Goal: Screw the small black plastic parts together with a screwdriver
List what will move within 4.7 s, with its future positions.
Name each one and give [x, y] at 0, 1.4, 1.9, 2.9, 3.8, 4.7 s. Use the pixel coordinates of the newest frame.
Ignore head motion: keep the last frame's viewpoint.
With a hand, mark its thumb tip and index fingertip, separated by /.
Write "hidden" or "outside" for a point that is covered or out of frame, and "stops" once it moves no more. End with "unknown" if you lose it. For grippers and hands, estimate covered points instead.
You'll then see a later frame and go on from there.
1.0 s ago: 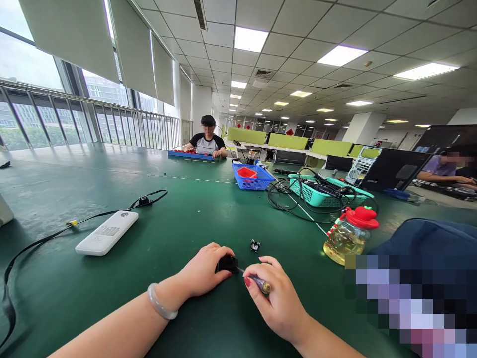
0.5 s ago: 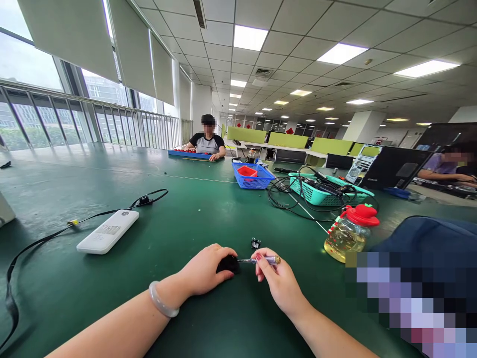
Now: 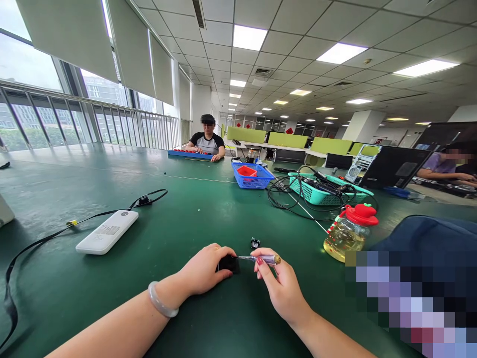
small screwdriver with clear purple handle: [262, 259] [256, 270] [256, 267] [270, 242] [266, 251] [261, 259]
small black plastic insert with metal contacts: [255, 243] [255, 243] [255, 243] [255, 243] [241, 258] [238, 264]
left hand: [230, 273]/[235, 259] [230, 271]/[235, 258] [230, 271]/[235, 258] [217, 249]/[229, 240] [231, 267]/[237, 252] [232, 267]/[238, 257]
right hand: [257, 258]/[249, 257] [252, 269]/[244, 262] [254, 269]/[247, 263] [270, 243]/[267, 237] [264, 248]/[261, 246] [259, 256]/[255, 254]

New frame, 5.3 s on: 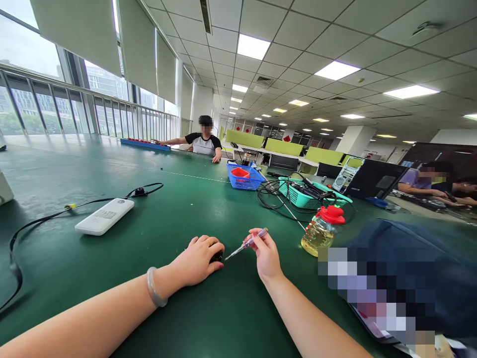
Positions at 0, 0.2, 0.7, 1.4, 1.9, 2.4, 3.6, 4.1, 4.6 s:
black plastic housing block: [216, 258] [219, 262] [152, 260] [98, 249] [100, 249] [100, 248] [96, 250] [92, 254] [92, 254]
left hand: [222, 264]/[225, 255] [219, 263]/[224, 263] [153, 261]/[160, 262] [93, 230]/[101, 225] [100, 233]/[104, 230] [102, 235]/[103, 232] [101, 239]/[105, 238] unknown

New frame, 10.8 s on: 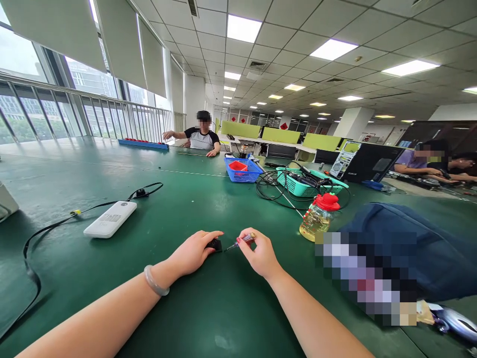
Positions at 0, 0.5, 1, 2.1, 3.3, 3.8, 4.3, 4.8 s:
small screwdriver with clear purple handle: [241, 242] [242, 242] [239, 250] [226, 263] [236, 254] [235, 255] [232, 259] [231, 260]
right hand: [240, 237]/[240, 243] [240, 237]/[241, 242] [235, 250]/[230, 251] [227, 266]/[219, 265] [231, 254]/[226, 255] [231, 255]/[226, 257] [229, 258]/[224, 261] [228, 260]/[223, 262]

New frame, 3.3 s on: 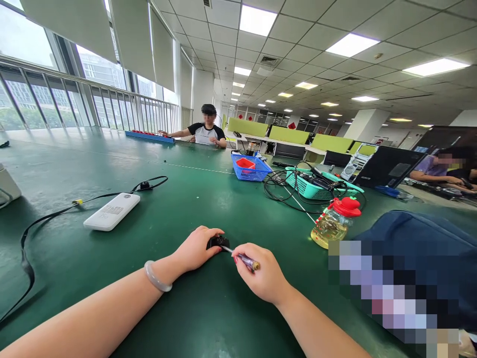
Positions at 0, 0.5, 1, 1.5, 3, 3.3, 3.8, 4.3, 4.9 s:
small screwdriver with clear purple handle: [244, 259] [243, 260] [239, 264] [238, 265] [240, 263] [239, 268] [232, 268] [236, 266] [239, 253]
right hand: [239, 258]/[233, 259] [238, 259]/[232, 262] [236, 263]/[230, 265] [234, 265]/[229, 267] [236, 262]/[230, 265] [233, 268]/[228, 271] [228, 267]/[224, 270] [230, 263]/[225, 266] [235, 253]/[229, 254]

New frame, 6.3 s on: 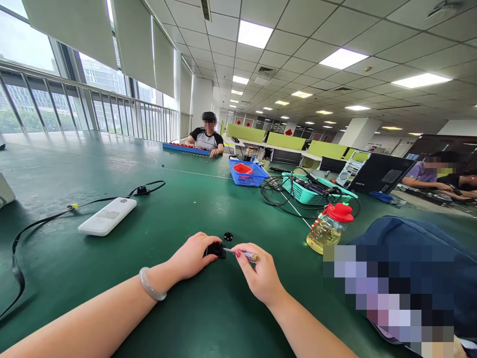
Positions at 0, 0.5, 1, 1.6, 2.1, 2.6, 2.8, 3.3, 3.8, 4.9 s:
small screwdriver with clear purple handle: [243, 254] [245, 252] [244, 256] [242, 261] [237, 267] [234, 264] [239, 255] [250, 251] [239, 267] [254, 243]
left hand: [216, 256]/[221, 242] [216, 256]/[222, 243] [216, 256]/[221, 242] [216, 257]/[222, 242] [216, 257]/[223, 241] [216, 257]/[223, 241] [217, 258]/[223, 241] [218, 257]/[223, 242] [218, 257]/[223, 242] [213, 241]/[221, 232]
right hand: [239, 250]/[232, 252] [240, 247]/[234, 255] [240, 250]/[234, 259] [239, 258]/[232, 264] [233, 267]/[225, 271] [229, 262]/[221, 266] [234, 249]/[227, 255] [249, 244]/[241, 254] [235, 263]/[229, 270] [251, 242]/[243, 242]

